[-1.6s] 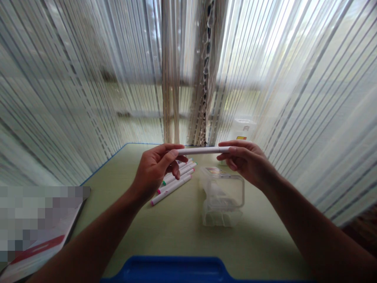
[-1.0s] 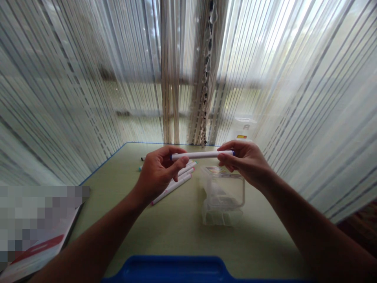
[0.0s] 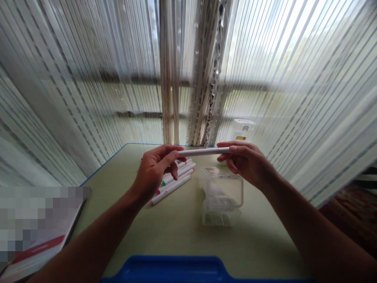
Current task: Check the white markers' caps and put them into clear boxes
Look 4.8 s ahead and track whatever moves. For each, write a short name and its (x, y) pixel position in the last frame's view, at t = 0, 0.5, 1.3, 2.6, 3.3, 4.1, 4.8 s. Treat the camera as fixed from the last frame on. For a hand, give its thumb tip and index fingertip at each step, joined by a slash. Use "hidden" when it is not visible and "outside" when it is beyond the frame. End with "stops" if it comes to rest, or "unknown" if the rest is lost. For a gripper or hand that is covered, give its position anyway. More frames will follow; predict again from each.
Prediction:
left hand: (181, 153)/(184, 152) (176, 151)/(183, 151) (189, 158)/(186, 157) (177, 152)/(183, 150) (186, 156)/(185, 155) (192, 163)/(189, 161) (184, 153)/(184, 151)
right hand: (228, 149)/(218, 147) (229, 148)/(218, 148) (219, 153)/(218, 152) (230, 151)/(219, 147) (222, 151)/(217, 149) (216, 157)/(216, 153) (220, 152)/(218, 149)

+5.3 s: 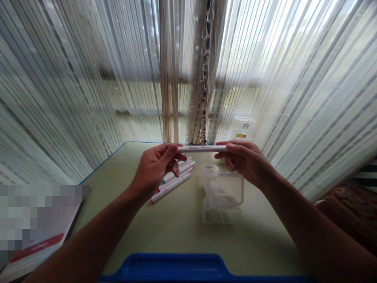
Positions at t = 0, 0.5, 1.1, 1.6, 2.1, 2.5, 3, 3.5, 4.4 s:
white marker with blue ends: (201, 149) (201, 148) (202, 154) (202, 153) (200, 150) (199, 149) (199, 149) (202, 144) (220, 158)
left hand: (181, 147)/(184, 148) (179, 143)/(184, 148) (187, 155)/(184, 155) (184, 151)/(183, 158) (183, 153)/(182, 153) (180, 151)/(181, 148) (181, 150)/(180, 147) (188, 139)/(187, 138) (219, 166)/(225, 155)
right hand: (225, 146)/(217, 146) (228, 143)/(216, 145) (219, 151)/(217, 150) (221, 146)/(219, 156) (219, 150)/(215, 147) (219, 149)/(215, 146) (218, 150)/(215, 147) (217, 150)/(211, 148) (210, 160)/(207, 156)

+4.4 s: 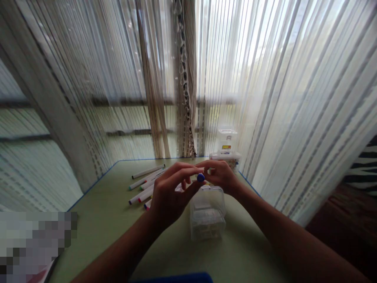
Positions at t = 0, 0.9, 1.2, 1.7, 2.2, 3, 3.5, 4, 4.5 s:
white marker with blue ends: (203, 173) (195, 160) (200, 164) (201, 167) (203, 170) (191, 159) (173, 174) (175, 180) (181, 158)
left hand: (201, 182)/(204, 172) (186, 166)/(184, 162) (197, 176)/(191, 168) (199, 181)/(194, 170) (202, 184)/(205, 169) (181, 171)/(185, 166) (179, 175)/(185, 175) (182, 178)/(186, 182) (182, 173)/(185, 165)
right hand: (196, 175)/(194, 170) (213, 154)/(210, 154) (213, 157)/(210, 158) (210, 160)/(207, 158) (206, 165)/(201, 154) (193, 160)/(195, 154) (171, 182)/(161, 180) (173, 186)/(155, 185) (170, 161)/(169, 155)

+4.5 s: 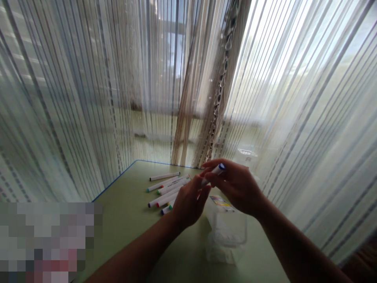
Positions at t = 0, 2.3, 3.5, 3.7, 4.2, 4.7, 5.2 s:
white marker with blue ends: (211, 175) (227, 185) (266, 250) (269, 262) (245, 245) (227, 237) (221, 238)
left hand: (207, 188)/(210, 181) (200, 188)/(207, 181) (210, 199)/(217, 196) (221, 213)/(230, 203) (219, 217)/(235, 208) (220, 222)/(235, 210) (219, 223)/(236, 210)
right hand: (204, 176)/(202, 170) (244, 195)/(240, 186) outside outside (266, 270)/(264, 262) (230, 252)/(231, 238) (220, 248)/(220, 237)

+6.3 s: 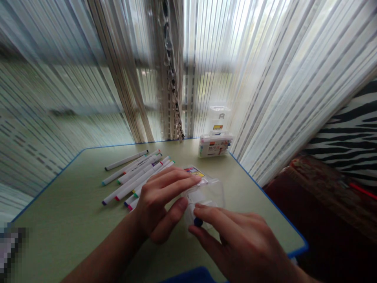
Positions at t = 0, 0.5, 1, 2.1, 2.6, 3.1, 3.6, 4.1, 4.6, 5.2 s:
white marker with blue ends: (194, 211) (191, 208) (191, 208) (186, 208) stops
white marker with pink ends: (139, 210) (139, 210) (139, 210) (139, 210) (139, 210) (142, 207) (137, 164) (149, 187) (181, 147) (173, 152)
left hand: (185, 206)/(205, 184) (185, 206)/(205, 183) (185, 205)/(203, 183) (159, 162)/(167, 162) (158, 188)/(158, 189) (159, 193)/(157, 194) (140, 137)/(147, 146) (163, 149)/(180, 154) (167, 151)/(173, 145) (161, 149)/(160, 147)
right hand: (198, 226)/(193, 221) (193, 225)/(192, 217) (191, 226)/(191, 216) (186, 140)/(187, 151) (206, 140)/(196, 155) (204, 144)/(196, 158) (207, 141)/(198, 156) (186, 137)/(177, 124) (210, 126)/(208, 136) (195, 144)/(194, 141)

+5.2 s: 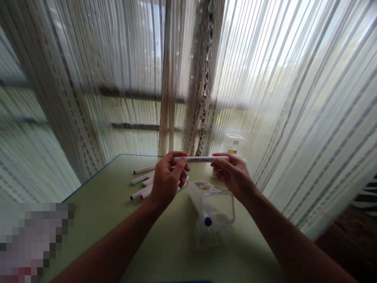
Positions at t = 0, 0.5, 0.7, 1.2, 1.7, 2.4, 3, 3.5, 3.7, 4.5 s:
left hand: (190, 158)/(187, 157) (193, 160)/(189, 159) (190, 159)/(189, 160) (181, 153)/(187, 156) (176, 152)/(187, 152) (192, 159)/(190, 159) (184, 154)/(188, 157) (181, 154)/(188, 154) (185, 157)/(189, 155) (192, 158)/(190, 159)
right hand: (214, 159)/(213, 157) (212, 163)/(214, 160) (214, 160)/(215, 161) (219, 155)/(213, 157) (226, 152)/(214, 153) (216, 158)/(213, 157) (221, 153)/(213, 155) (225, 152)/(217, 153) (222, 153)/(216, 153) (217, 156)/(215, 157)

